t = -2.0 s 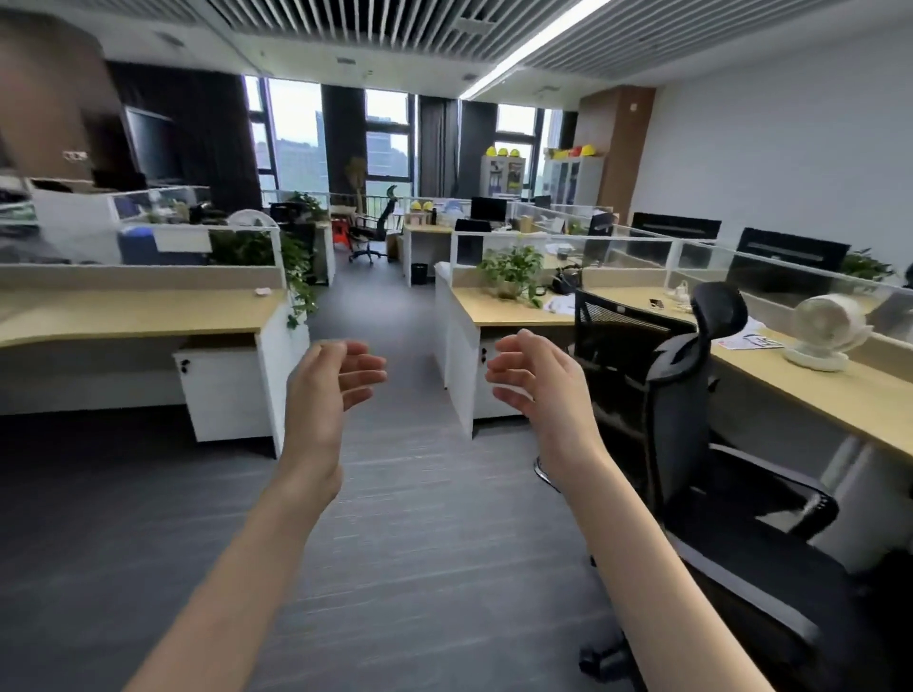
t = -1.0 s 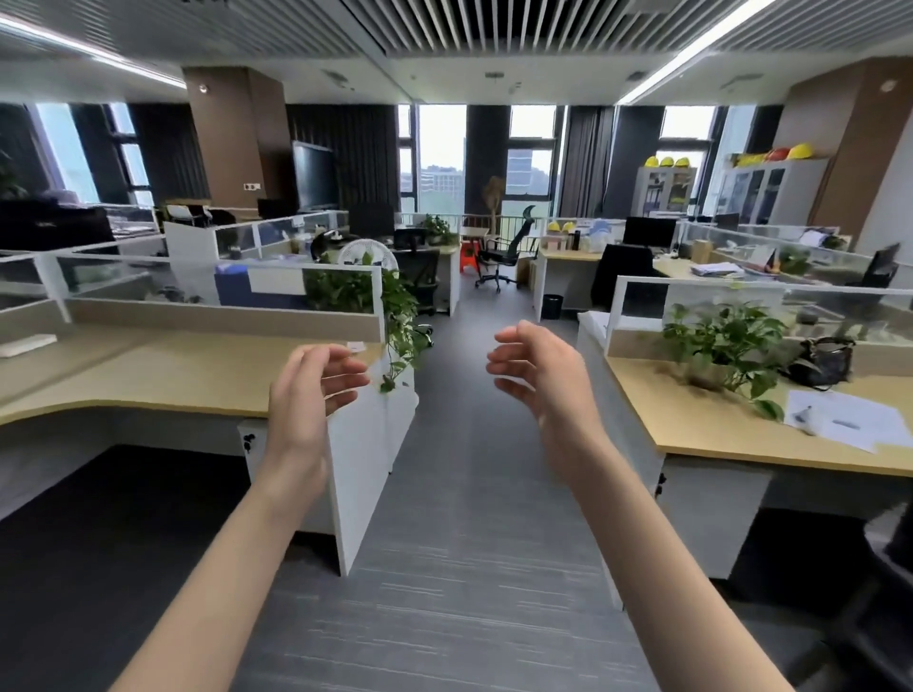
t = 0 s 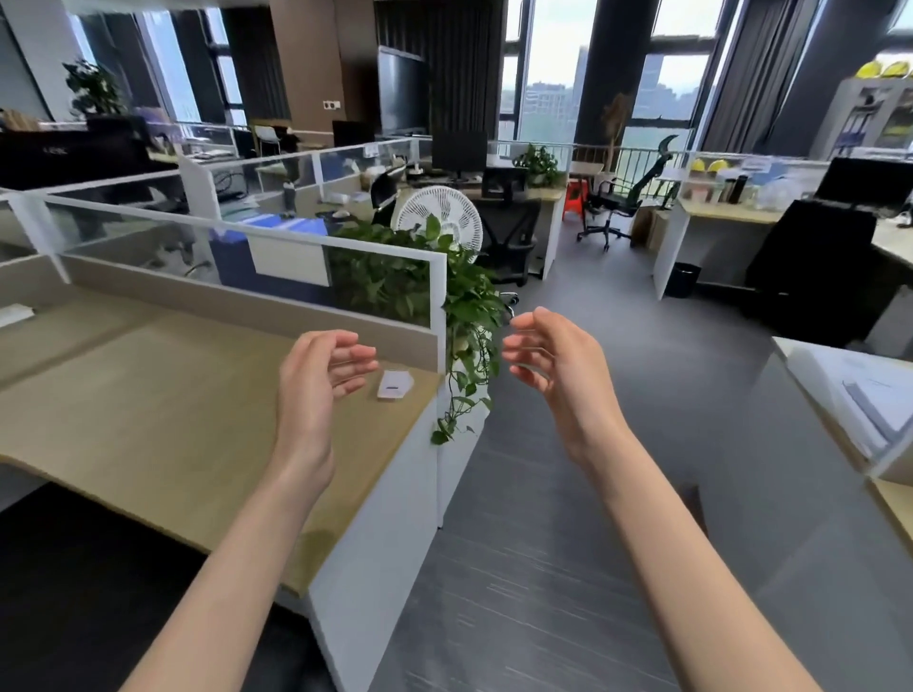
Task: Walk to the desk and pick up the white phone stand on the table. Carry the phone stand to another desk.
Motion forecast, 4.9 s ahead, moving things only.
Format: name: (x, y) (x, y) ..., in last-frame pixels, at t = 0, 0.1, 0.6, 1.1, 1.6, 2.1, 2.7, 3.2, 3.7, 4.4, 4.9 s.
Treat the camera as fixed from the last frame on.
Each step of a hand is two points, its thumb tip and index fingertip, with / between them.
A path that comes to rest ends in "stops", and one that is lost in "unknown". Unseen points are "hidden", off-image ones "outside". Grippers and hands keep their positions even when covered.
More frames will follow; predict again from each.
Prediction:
white folding phone stand: (395, 384) (395, 384) (395, 384) (395, 384) (393, 383) (401, 365) (481, 343) (736, 414) outside hidden hidden
left hand: (336, 340)/(357, 338) (342, 320)/(362, 319) (352, 307)/(363, 305) (366, 356)/(373, 359) (381, 367)/(387, 376) (386, 349)/(396, 350) (467, 320)/(479, 325) (727, 365)/(748, 382) outside unknown
right hand: (530, 313)/(509, 327) (510, 290)/(492, 301) (434, 287)/(428, 289) (414, 350)/(411, 350) (404, 372)/(402, 375) (415, 354)/(411, 357) (503, 335)/(496, 334) (794, 407)/(782, 394) outside unknown

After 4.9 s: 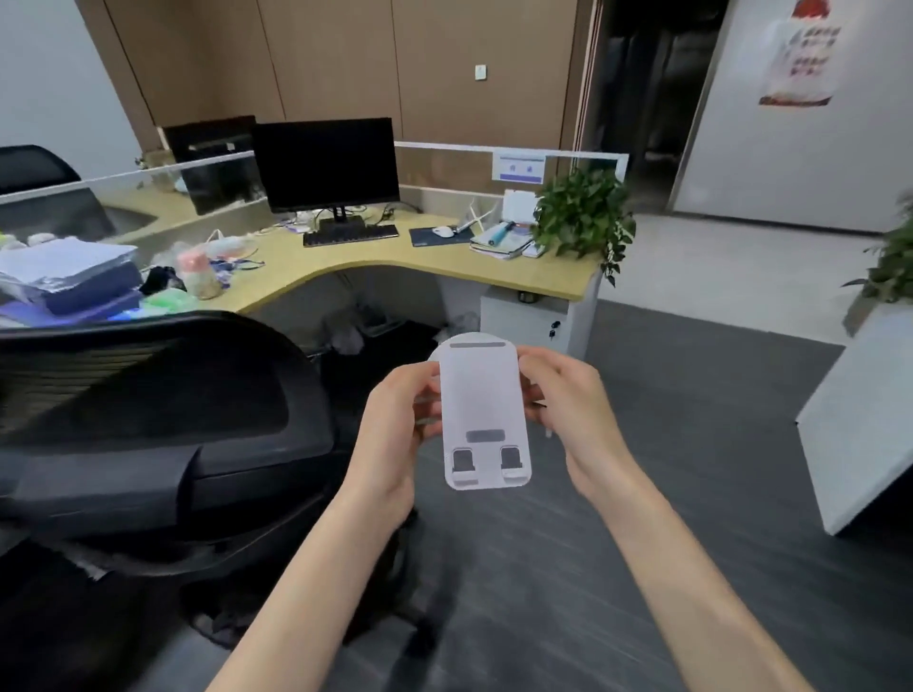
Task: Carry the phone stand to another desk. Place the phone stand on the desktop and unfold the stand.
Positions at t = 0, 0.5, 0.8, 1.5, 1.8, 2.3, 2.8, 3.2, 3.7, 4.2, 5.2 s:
white folding phone stand: (482, 411) (502, 242) (486, 204) (377, 177) (338, 174) (294, 192) (285, 228) (288, 243) (289, 245) (289, 250) (287, 242)
left hand: (444, 374)/(462, 372) (484, 210)/(493, 212) (468, 180)/(479, 178) (362, 158)/(369, 157) (322, 158)/(329, 157) (280, 179)/(285, 179) (274, 217)/(279, 218) (278, 237)/(283, 242) (284, 248)/(279, 242) stops
right hand: (520, 361)/(490, 354) (524, 209)/(511, 207) (500, 174)/(488, 174) (384, 153)/(376, 153) (341, 155)/(335, 153) (297, 180)/(290, 180) (289, 221)/(286, 224) (289, 236)/(287, 237) (292, 249)/(283, 237) (297, 250)/(291, 246) (281, 232)/(289, 235)

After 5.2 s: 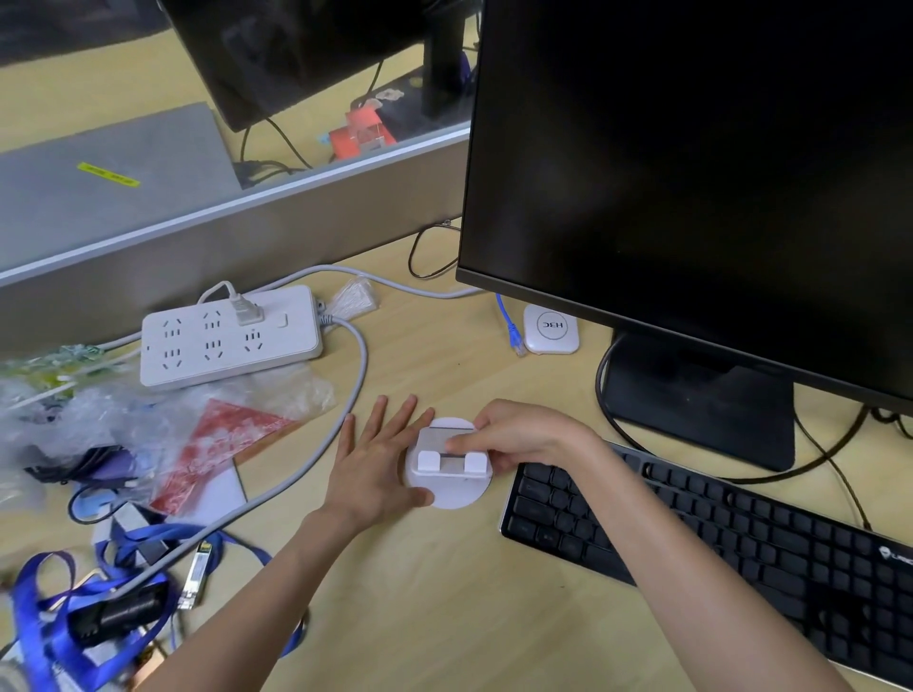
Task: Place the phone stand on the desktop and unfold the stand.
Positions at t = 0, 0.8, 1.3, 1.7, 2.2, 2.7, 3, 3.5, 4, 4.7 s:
white folding phone stand: (451, 459) (452, 443) (457, 448) (458, 469) (458, 451) (458, 441) (459, 449) (458, 447) (458, 446) (464, 455)
left hand: (429, 489)/(429, 400) (430, 477)/(429, 405) (448, 483)/(458, 429) (446, 488)/(451, 439) (448, 487)/(458, 435) (447, 493)/(452, 427) (448, 492)/(453, 428) (448, 496)/(455, 431) (437, 483)/(466, 464) (439, 490)/(467, 464)
right hand: (438, 444)/(469, 451) (454, 445)/(464, 383) (466, 479)/(457, 448) (467, 495)/(468, 476) (468, 472)/(470, 468) (466, 461)/(471, 458) (466, 467)/(470, 465) (482, 451)/(477, 413) (506, 435)/(444, 435) (505, 449)/(450, 450)

